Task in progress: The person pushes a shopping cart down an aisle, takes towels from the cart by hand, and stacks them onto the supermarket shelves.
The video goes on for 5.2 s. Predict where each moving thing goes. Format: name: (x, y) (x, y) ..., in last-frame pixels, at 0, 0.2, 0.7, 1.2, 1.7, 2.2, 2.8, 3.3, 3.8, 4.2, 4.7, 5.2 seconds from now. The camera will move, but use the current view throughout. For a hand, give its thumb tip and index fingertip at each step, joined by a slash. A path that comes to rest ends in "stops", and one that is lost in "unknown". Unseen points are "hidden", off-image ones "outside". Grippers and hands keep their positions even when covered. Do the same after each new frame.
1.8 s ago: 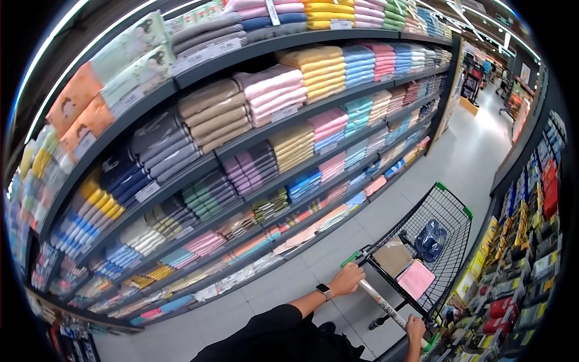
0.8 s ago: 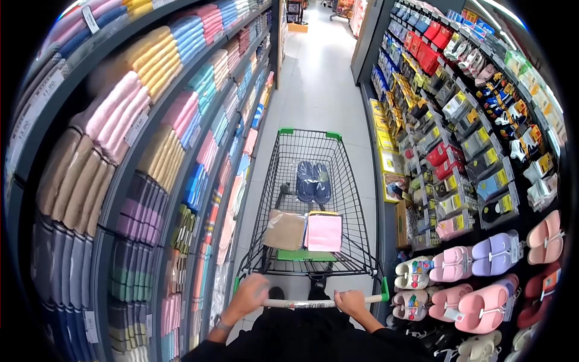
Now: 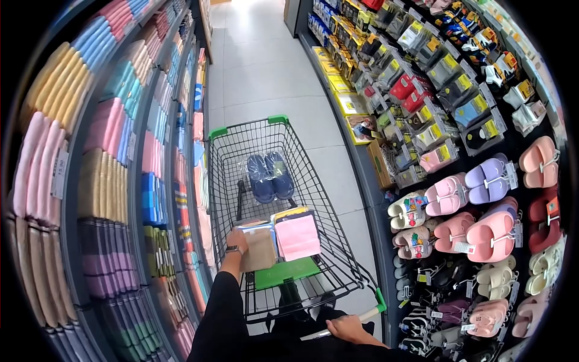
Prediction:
beige towel with white bird pattern: (257, 249) (259, 253) (317, 278) (326, 317) outside outside outside outside outside outside outside outside
left hand: (245, 239)/(242, 233) (253, 248)/(251, 242) (280, 300)/(284, 282) (332, 336)/(318, 328) outside outside outside outside outside outside outside outside
right hand: (327, 323)/(336, 328) (329, 324)/(336, 328) (345, 269)/(317, 278) (327, 318)/(306, 304) (346, 313)/(312, 316) outside/(258, 358) outside outside/(256, 361) outside (308, 347)/(287, 343) unknown

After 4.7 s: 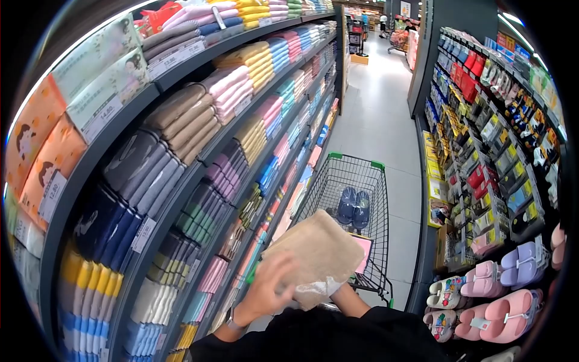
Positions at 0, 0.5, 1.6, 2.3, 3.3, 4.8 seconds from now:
beige towel with white bird pattern: (315, 256) (315, 263) (272, 272) (248, 255) (324, 202) (301, 171)
left hand: (293, 285)/(295, 262) (285, 259)/(281, 250) (243, 267)/(242, 259) (227, 253)/(222, 246) (333, 228)/(335, 211) (314, 194)/(320, 179)

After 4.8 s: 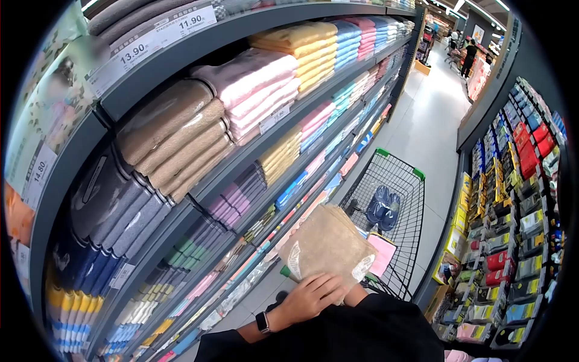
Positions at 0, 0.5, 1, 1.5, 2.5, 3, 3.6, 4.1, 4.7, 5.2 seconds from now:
beige towel with white bird pattern: (327, 251) (303, 232) (291, 235) (295, 244) (278, 265) (294, 262) (302, 273) (282, 256) (288, 249) (294, 249)
left hand: (330, 297)/(345, 285) (285, 253)/(281, 240) (245, 250)/(254, 232) (263, 253)/(263, 236) (249, 285)/(242, 268) (281, 300)/(271, 282) (265, 294)/(282, 279) (239, 240)/(249, 235) (264, 262)/(262, 254) (273, 270)/(259, 251)
right hand: (328, 237)/(310, 231) (325, 233)/(309, 229) (316, 240)/(314, 223) (316, 249)/(312, 226) (317, 269)/(314, 243) (324, 236)/(296, 241) (318, 245)/(299, 244) (317, 256)/(300, 257) (316, 248)/(311, 240) (331, 237)/(326, 228)

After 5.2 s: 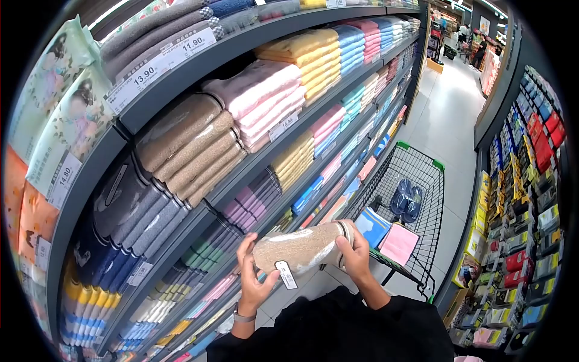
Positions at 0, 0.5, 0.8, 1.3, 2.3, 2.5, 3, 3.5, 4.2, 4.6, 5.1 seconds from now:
beige towel with white bird pattern: (301, 249) (303, 258) (291, 242) (317, 246) (308, 245) (300, 247) (278, 235) (275, 139) (204, 110) (191, 123) (163, 131)
left hand: (281, 268)/(267, 251) (282, 266)/(276, 239) (277, 266)/(274, 251) (309, 292)/(304, 270) (269, 244)/(273, 237) (265, 253)/(276, 247) (242, 248)/(246, 236) (233, 128)/(229, 120) (159, 104)/(156, 105) (142, 121)/(145, 122) (116, 135)/(118, 131)
right hand: (337, 238)/(332, 229) (329, 239)/(330, 230) (349, 232)/(340, 235) unknown

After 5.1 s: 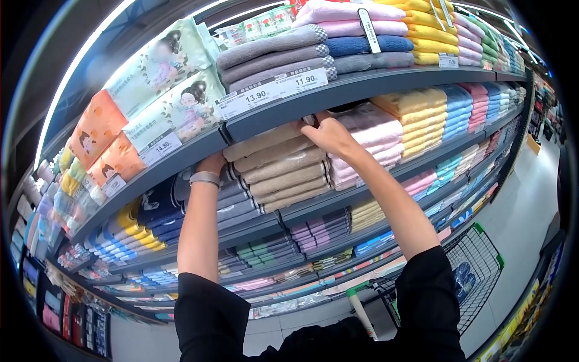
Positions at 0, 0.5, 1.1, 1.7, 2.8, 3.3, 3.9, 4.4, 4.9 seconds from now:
wire shopping cart with green trim: (459, 282) (459, 282) (459, 282) (459, 282) (437, 301) (438, 301) (447, 304) (439, 302) (441, 301)
left hand: (220, 126)/(224, 123) (224, 136)/(219, 127) (223, 142)/(220, 132) (242, 158)/(231, 141) (352, 324)/(364, 314) (363, 320)/(367, 319) (373, 323)/(377, 322) stops
right hand: (299, 126)/(305, 113) (299, 121)/(305, 113) (306, 139)/(304, 118) (306, 136)/(304, 116) outside/(407, 360) outside outside stops

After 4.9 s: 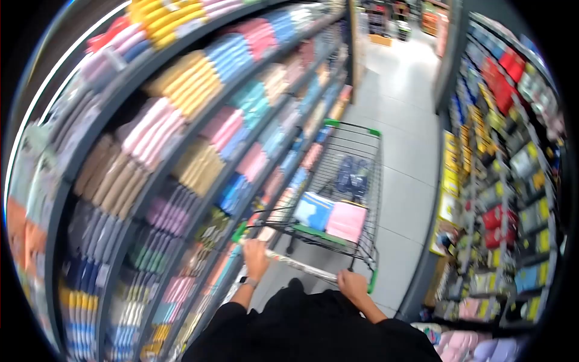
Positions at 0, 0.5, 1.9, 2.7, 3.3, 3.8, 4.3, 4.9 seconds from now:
wire shopping cart with green trim: (332, 199) (338, 181) (348, 156) (352, 184) stops
pink folded towel: (346, 221) (346, 221) (364, 201) (327, 201) (285, 227) (251, 230) (249, 173) (227, 136)
left hand: (263, 254)/(264, 245) (260, 243)/(267, 236) (357, 188)/(357, 185) (302, 221)/(309, 206) (252, 217)/(256, 214) (208, 216)/(219, 212) (225, 171)/(222, 167) (204, 131)/(206, 132)
right hand: (339, 275)/(343, 277) (337, 269)/(340, 272) (352, 245)/(352, 249) (339, 177)/(322, 180) (291, 187)/(277, 197) (248, 212)/(249, 213) (254, 154)/(253, 154) (244, 107)/(239, 108)

